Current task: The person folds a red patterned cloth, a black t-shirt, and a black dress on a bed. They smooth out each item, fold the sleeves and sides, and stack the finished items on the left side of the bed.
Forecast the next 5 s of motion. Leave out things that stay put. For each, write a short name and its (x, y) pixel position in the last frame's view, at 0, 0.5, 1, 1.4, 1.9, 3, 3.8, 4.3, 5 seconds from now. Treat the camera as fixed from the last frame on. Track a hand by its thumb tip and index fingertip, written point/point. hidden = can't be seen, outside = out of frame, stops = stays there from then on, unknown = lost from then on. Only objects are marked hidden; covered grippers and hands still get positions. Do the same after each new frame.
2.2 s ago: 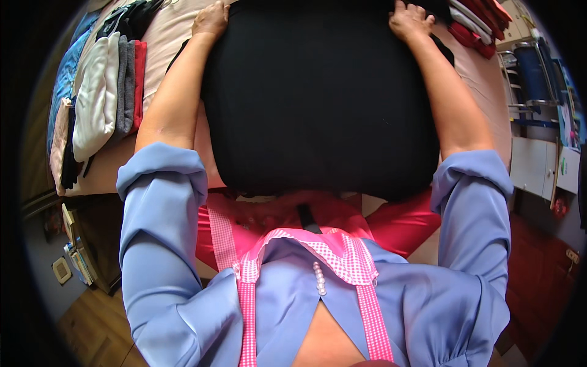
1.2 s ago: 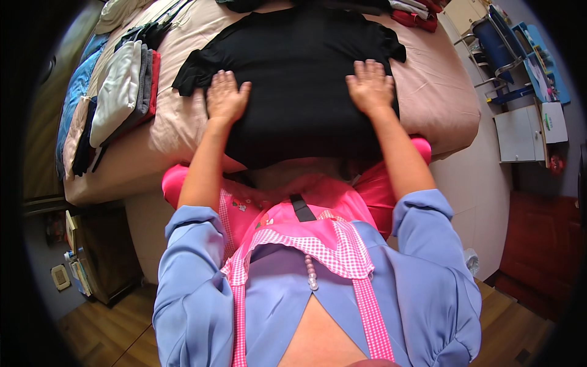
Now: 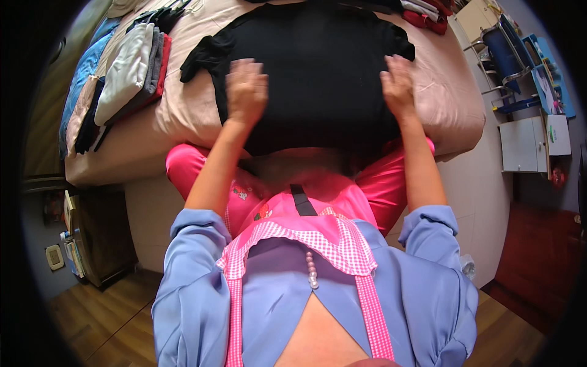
left hand: (264, 76)/(255, 65) (359, 81)/(358, 77) (317, 80)/(311, 63) (281, 39)/(269, 22) (259, 17)/(250, 11) (223, 113)/(207, 103) (312, 89)/(293, 67) (266, 141)/(238, 129) (246, 156)/(249, 149)
right hand: (387, 74)/(390, 61) (378, 76)/(370, 66) (344, 63)/(346, 52) (326, 34)/(338, 21) (362, 22)/(376, 14) (400, 90)/(413, 81) (413, 63)/(409, 69) (395, 120)/(405, 117) (398, 150)/(390, 136)

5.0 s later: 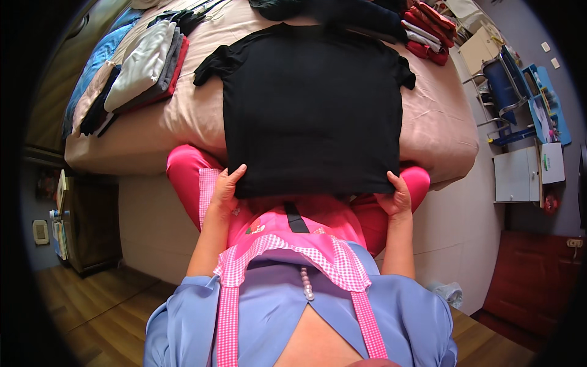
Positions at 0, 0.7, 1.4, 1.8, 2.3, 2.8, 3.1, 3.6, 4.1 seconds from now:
black t-shirt: (312, 103) (310, 105) (310, 100) (308, 95) (309, 86) (301, 87) (303, 85) (305, 90) (305, 91)
left hand: (245, 165)/(248, 159) (219, 167)/(226, 162) (236, 177)/(235, 175) (233, 155)/(230, 151) (206, 71)/(209, 67) (242, 75)/(238, 56) (239, 80)/(240, 66) (245, 80)/(247, 75) (253, 80)/(254, 77)
right hand: (390, 172)/(383, 158) (412, 171)/(408, 169) (405, 172)/(407, 164) (400, 160)/(406, 153) (254, 82)/(260, 67) (244, 81)/(247, 67) (270, 63)/(272, 56) (268, 51)/(271, 49) (279, 42)/(282, 40)

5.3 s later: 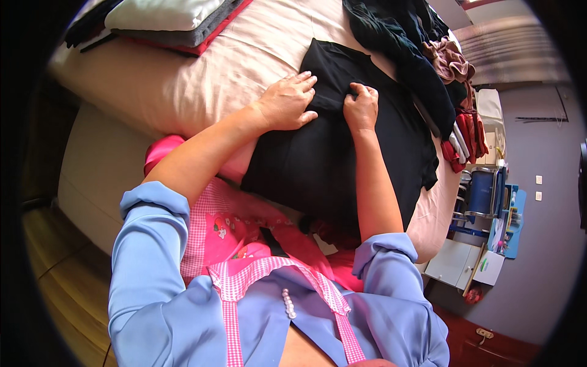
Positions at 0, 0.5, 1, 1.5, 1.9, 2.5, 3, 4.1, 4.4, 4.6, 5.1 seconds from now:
black t-shirt: (347, 136) (343, 136) (342, 143) (343, 142) (342, 141) (344, 139) (351, 149) (392, 177) (402, 185) (411, 194) (400, 183)
left hand: (311, 113)/(313, 88) (311, 126)/(319, 107) (306, 104)/(311, 92) (315, 105)/(316, 93) (312, 107)/(320, 89) (305, 113)/(323, 107) (307, 111)/(319, 95) (425, 141)/(425, 132) (433, 161)/(424, 149) (446, 160)/(441, 156) (445, 174)/(442, 168)
right hand: (351, 95)/(355, 86) (311, 59)/(323, 46) (356, 88)/(367, 88) (362, 89)/(370, 87) (320, 40)/(327, 46) (317, 69)/(331, 57) (428, 178)/(426, 183) (440, 188)/(436, 190) (437, 182)/(430, 177) (440, 179)/(435, 177) (443, 183)/(428, 178)

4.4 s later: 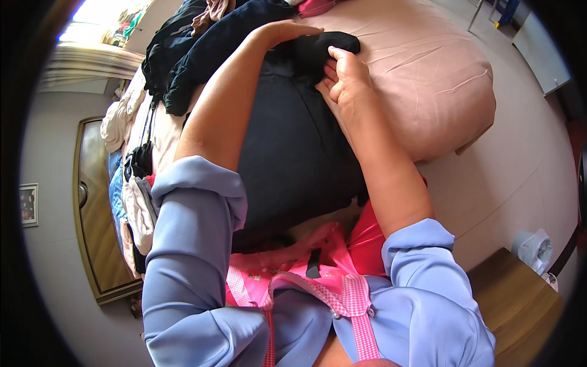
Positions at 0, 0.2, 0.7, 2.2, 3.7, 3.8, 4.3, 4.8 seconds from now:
black t-shirt: (280, 133) (278, 136) (275, 137) (270, 140) (257, 150) (254, 149) (260, 145) (264, 141)
left hand: (319, 33)/(310, 38) (316, 15)/(319, 17) (336, 20)/(333, 21) (326, 70)/(315, 66) (227, 96)/(231, 97) (232, 83)/(234, 82) (277, 44)/(271, 47) (265, 36)/(266, 41)
right hand: (328, 45)/(328, 51) (327, 39)/(332, 42) (335, 33)/(342, 48) (345, 57)/(336, 44) (273, 109)/(269, 102) (273, 110)/(269, 103) (284, 89)/(291, 85) (295, 88)/(306, 81)

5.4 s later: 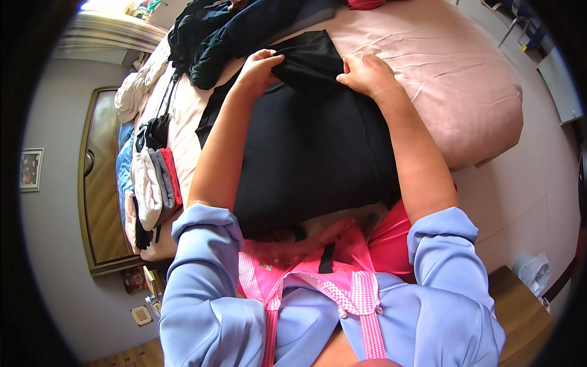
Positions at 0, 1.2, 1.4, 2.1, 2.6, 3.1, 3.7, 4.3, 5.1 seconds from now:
black t-shirt: (301, 128) (304, 130) (305, 128) (302, 128) (303, 127) (302, 129) (298, 131) (298, 131) (297, 148)
left hand: (287, 55)/(284, 57) (314, 31)/(306, 31) (295, 39)/(275, 40) (280, 74)/(268, 70) (328, 57)/(311, 44) (306, 41)/(297, 40) (320, 86)/(307, 64) (287, 177)/(279, 159) (253, 233)/(259, 227)
right hand: (344, 76)/(350, 72) (341, 90)/(340, 80) (343, 89)/(341, 76) (344, 92)/(334, 77) (339, 85)/(339, 83) (338, 82)/(340, 78) (331, 77)/(333, 75) (370, 89)/(377, 70) (409, 206)/(405, 190)

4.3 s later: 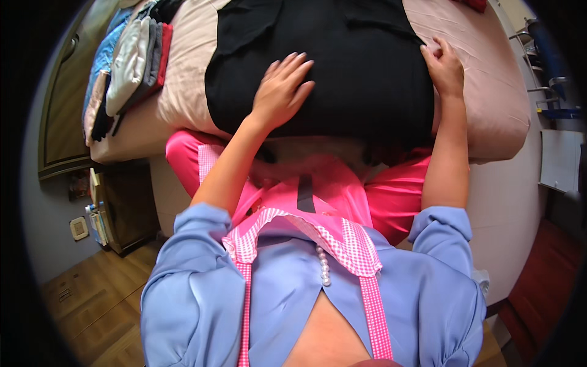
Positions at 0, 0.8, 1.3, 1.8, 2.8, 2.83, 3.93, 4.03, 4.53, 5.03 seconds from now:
black t-shirt: (319, 50) (315, 66) (311, 64) (313, 31) (318, 37) (317, 36) (322, 39) stops
left hand: (308, 83)/(307, 62) (237, 137)/(243, 132) (208, 162)/(206, 147) (186, 32)/(190, 33) (204, 6)/(212, 8) (203, 6)/(211, 8) outside outside outside (229, 5)/(224, 6)
right hand: (422, 47)/(432, 38) (423, 155)/(421, 140) (449, 165)/(452, 147) (439, 1)/outside outside outside outside outside outside outside

